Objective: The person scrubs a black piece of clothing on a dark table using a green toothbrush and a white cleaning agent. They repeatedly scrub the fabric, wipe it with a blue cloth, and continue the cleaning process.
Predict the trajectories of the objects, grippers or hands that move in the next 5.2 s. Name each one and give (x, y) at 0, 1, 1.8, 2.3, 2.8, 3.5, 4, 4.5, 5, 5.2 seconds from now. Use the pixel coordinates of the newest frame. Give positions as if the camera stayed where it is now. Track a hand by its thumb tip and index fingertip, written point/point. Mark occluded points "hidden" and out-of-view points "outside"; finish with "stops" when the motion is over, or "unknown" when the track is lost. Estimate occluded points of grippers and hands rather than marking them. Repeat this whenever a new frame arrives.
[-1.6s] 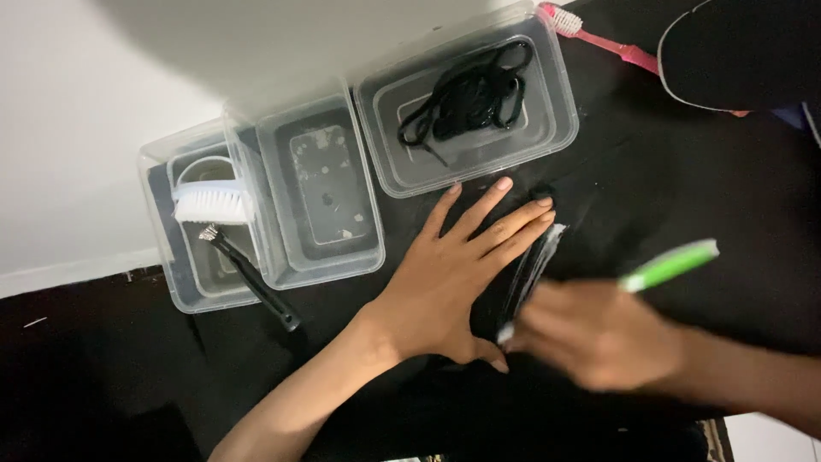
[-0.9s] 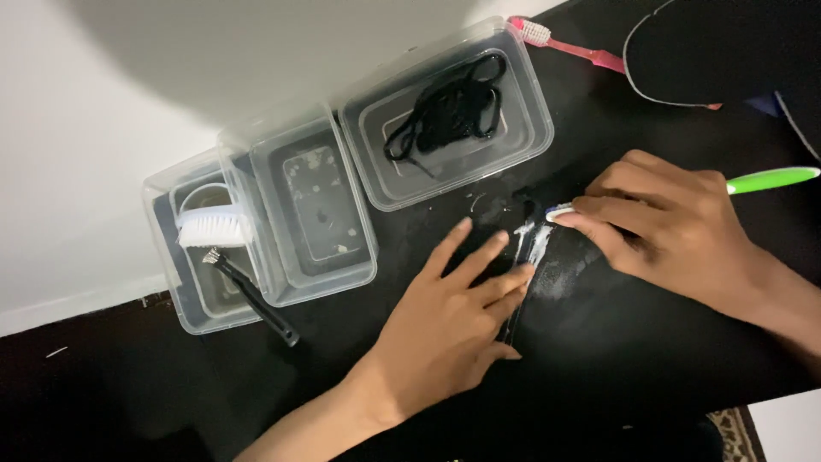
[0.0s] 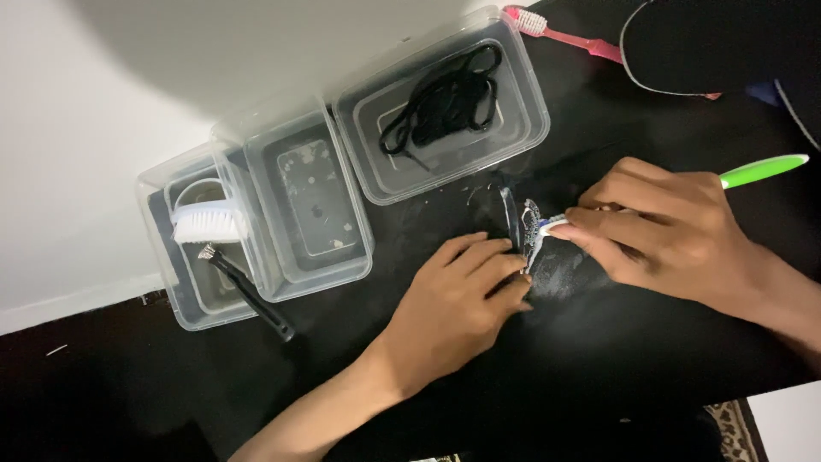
green and white toothbrush: (720, 181) (681, 214) (660, 221) (600, 249) (672, 201) (657, 210) (690, 182) (680, 182) (635, 208) (611, 248)
black shoelace: (517, 250) (511, 284) (510, 286) (513, 271) (506, 284) (509, 289) (510, 287) (516, 297) (515, 299) (521, 275)
left hand: (528, 295)/(524, 282) (532, 348)/(533, 210) (511, 364)/(523, 206) (510, 365)/(523, 206) (509, 370)/(524, 210) (510, 377)/(527, 213) (510, 373)/(521, 209) (530, 358)/(534, 236) (525, 358)/(538, 227) (524, 368)/(539, 217)
right hand: (552, 225)/(573, 222) (532, 259)/(552, 255) (522, 279)/(536, 274) (503, 322)/(528, 319) (523, 260)/(544, 257) (519, 270)/(540, 272) (538, 220)/(548, 218) (542, 248)/(538, 244) (531, 275)/(552, 278) (524, 322)/(530, 313)

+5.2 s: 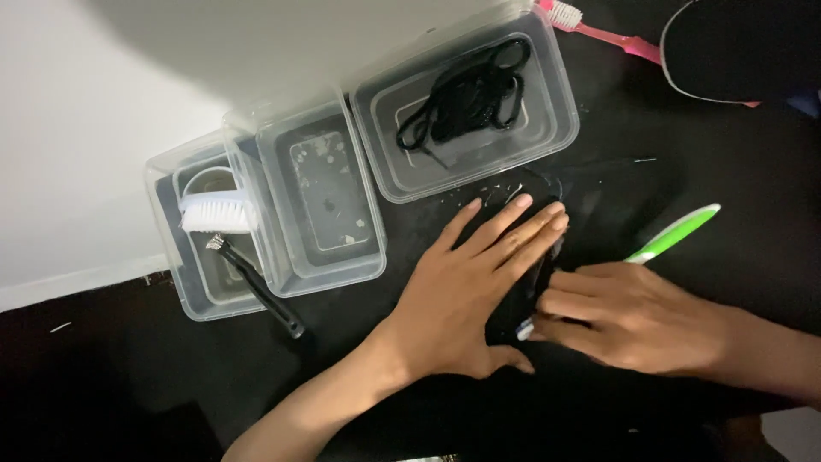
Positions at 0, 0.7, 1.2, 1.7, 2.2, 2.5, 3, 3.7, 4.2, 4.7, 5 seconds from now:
green and white toothbrush: (635, 259) (648, 264) (703, 232) (742, 219) (727, 229) (783, 208) (793, 203) (666, 258) (708, 184) (631, 208) (624, 228)
black shoelace: (538, 281) (538, 280) (529, 298) (532, 295) (531, 292) (538, 278) (548, 287) (543, 277) (535, 276) stops
left hand: (534, 374)/(561, 223) (522, 380)/(558, 224) (522, 381)/(558, 225) (524, 381)/(555, 224) (518, 379)/(548, 218) (528, 368)/(535, 271) (548, 395)/(566, 267) (543, 352)/(568, 233) (520, 366)/(562, 223) stops
right hand: (538, 330)/(545, 320) (536, 328)/(552, 326) (559, 294)/(564, 286) (585, 246)/(580, 230) (577, 252)/(573, 240) (608, 217)/(601, 224) (607, 219)/(613, 222) (562, 307)/(553, 307) (566, 251)/(565, 251) (556, 265)/(543, 279) (555, 278)/(542, 293)

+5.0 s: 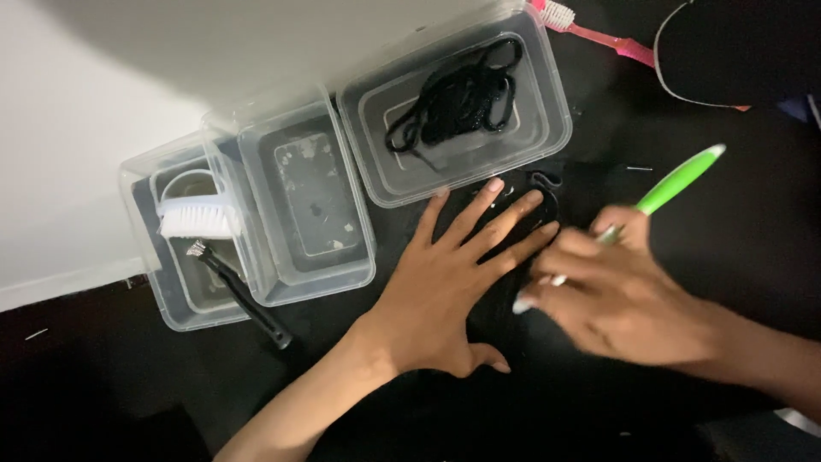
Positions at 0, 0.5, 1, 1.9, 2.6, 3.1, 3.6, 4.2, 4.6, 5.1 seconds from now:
green and white toothbrush: (616, 231) (688, 179) (669, 201) (593, 264) (652, 207) (605, 242) (599, 260) (678, 191) (677, 192) (615, 242)
black shoelace: (525, 277) (517, 288) (512, 292) (528, 274) (519, 279) (520, 275) (523, 276) (513, 287) (514, 285) (519, 278)
right hand: (547, 281)/(534, 297) (558, 268)/(546, 282) (553, 269)/(533, 281) (523, 328)/(510, 334) (564, 285)/(542, 285) (519, 306)/(520, 312) (523, 324)/(513, 334) (555, 247)/(546, 250) (543, 258)/(544, 255) (560, 299)/(553, 309)

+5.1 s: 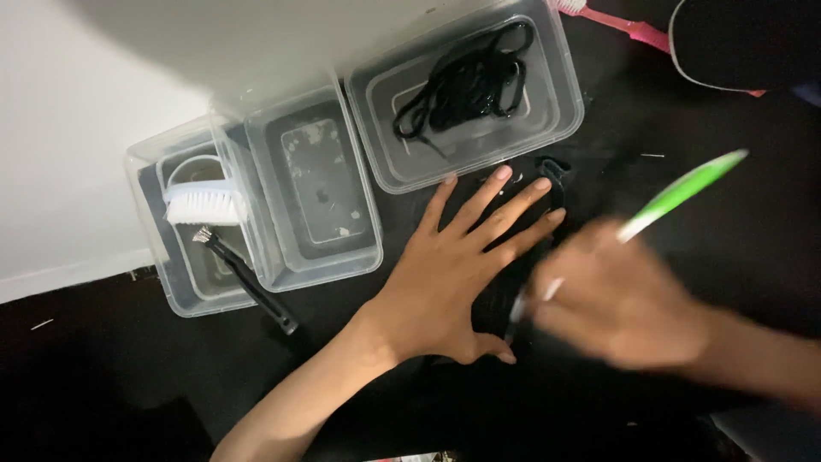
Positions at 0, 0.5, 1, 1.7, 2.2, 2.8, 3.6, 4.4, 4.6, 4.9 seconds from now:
green and white toothbrush: (630, 230) (624, 279) (654, 266) (665, 279) (649, 289) (665, 262) (718, 250) (679, 271) (685, 244) (636, 291)
left hand: (511, 367)/(557, 215) (511, 369)/(558, 216) (515, 369)/(557, 217) (507, 374)/(555, 215) (499, 379)/(553, 214) (498, 381)/(549, 213) (506, 379)/(544, 208) (530, 369)/(563, 218) (517, 384)/(559, 219) (524, 387)/(554, 210)
right hand: (573, 287)/(565, 298) (522, 331)/(531, 334) (538, 316)/(533, 304) (528, 318)/(538, 314) (530, 328)/(546, 332) (539, 309)/(545, 306) (554, 269)/(572, 268) (529, 305)/(559, 310) (548, 289)/(539, 279) (523, 335)/(530, 332)

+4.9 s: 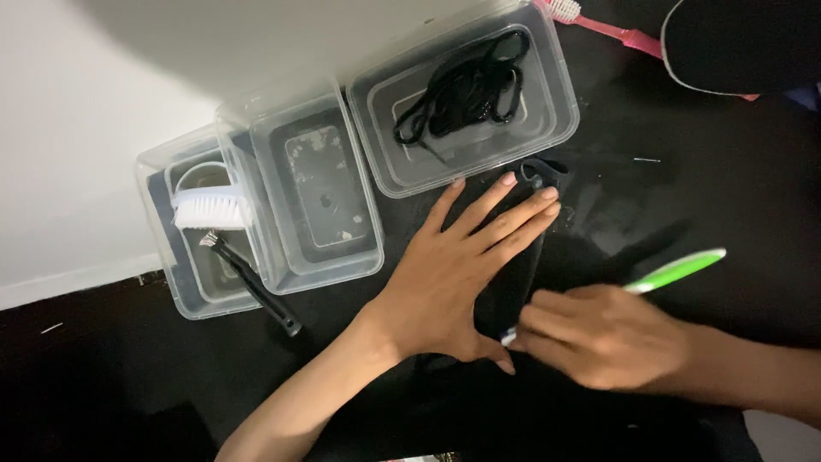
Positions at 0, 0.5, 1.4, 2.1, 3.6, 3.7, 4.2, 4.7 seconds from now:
green and white toothbrush: (632, 289) (651, 231) (639, 210) (654, 197) (686, 189) (605, 244) (768, 148) (764, 154)
black shoelace: (527, 267) (524, 265) (518, 270) (515, 282) (513, 279) (508, 277) (513, 278) (531, 268)
left hand: (523, 385)/(551, 209) (515, 382)/(551, 210) (515, 382)/(547, 209) (515, 384)/(546, 209) (514, 385)/(543, 209) (517, 385)/(542, 208) (505, 380)/(545, 216) (532, 363)/(557, 224)
right hand: (522, 333)/(529, 330) (550, 277)/(562, 291) (538, 272)/(536, 273) (530, 261)/(547, 263) (534, 246)/(557, 242) (508, 308)/(525, 297) (601, 183)/(612, 188) (591, 203)/(607, 210)

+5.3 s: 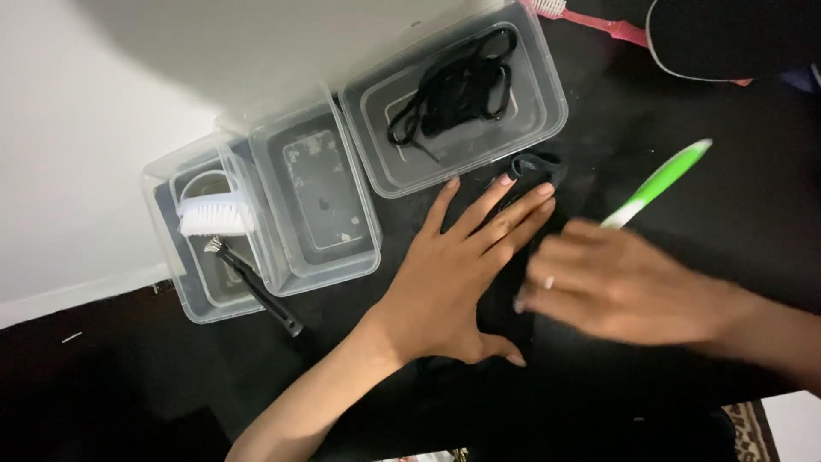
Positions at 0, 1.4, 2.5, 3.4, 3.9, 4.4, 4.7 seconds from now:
green and white toothbrush: (616, 221) (678, 177) (673, 188) (724, 168) (660, 173) (598, 221) (587, 237)
black shoelace: (521, 266) (530, 266) (521, 281) (512, 304) (509, 280) (503, 274) (516, 260)
left hand: (530, 370)/(548, 206) (482, 320)/(506, 320) (466, 386)/(488, 368) (526, 311)/(558, 266) (527, 350)/(553, 198) (512, 356)/(547, 196) (507, 358)/(547, 195)
right hand: (521, 292)/(538, 293) (547, 237)/(565, 237) (544, 248)/(562, 244) (571, 218)/(580, 218) (532, 259)/(556, 263) (514, 289)/(529, 299) (515, 299)/(521, 312)

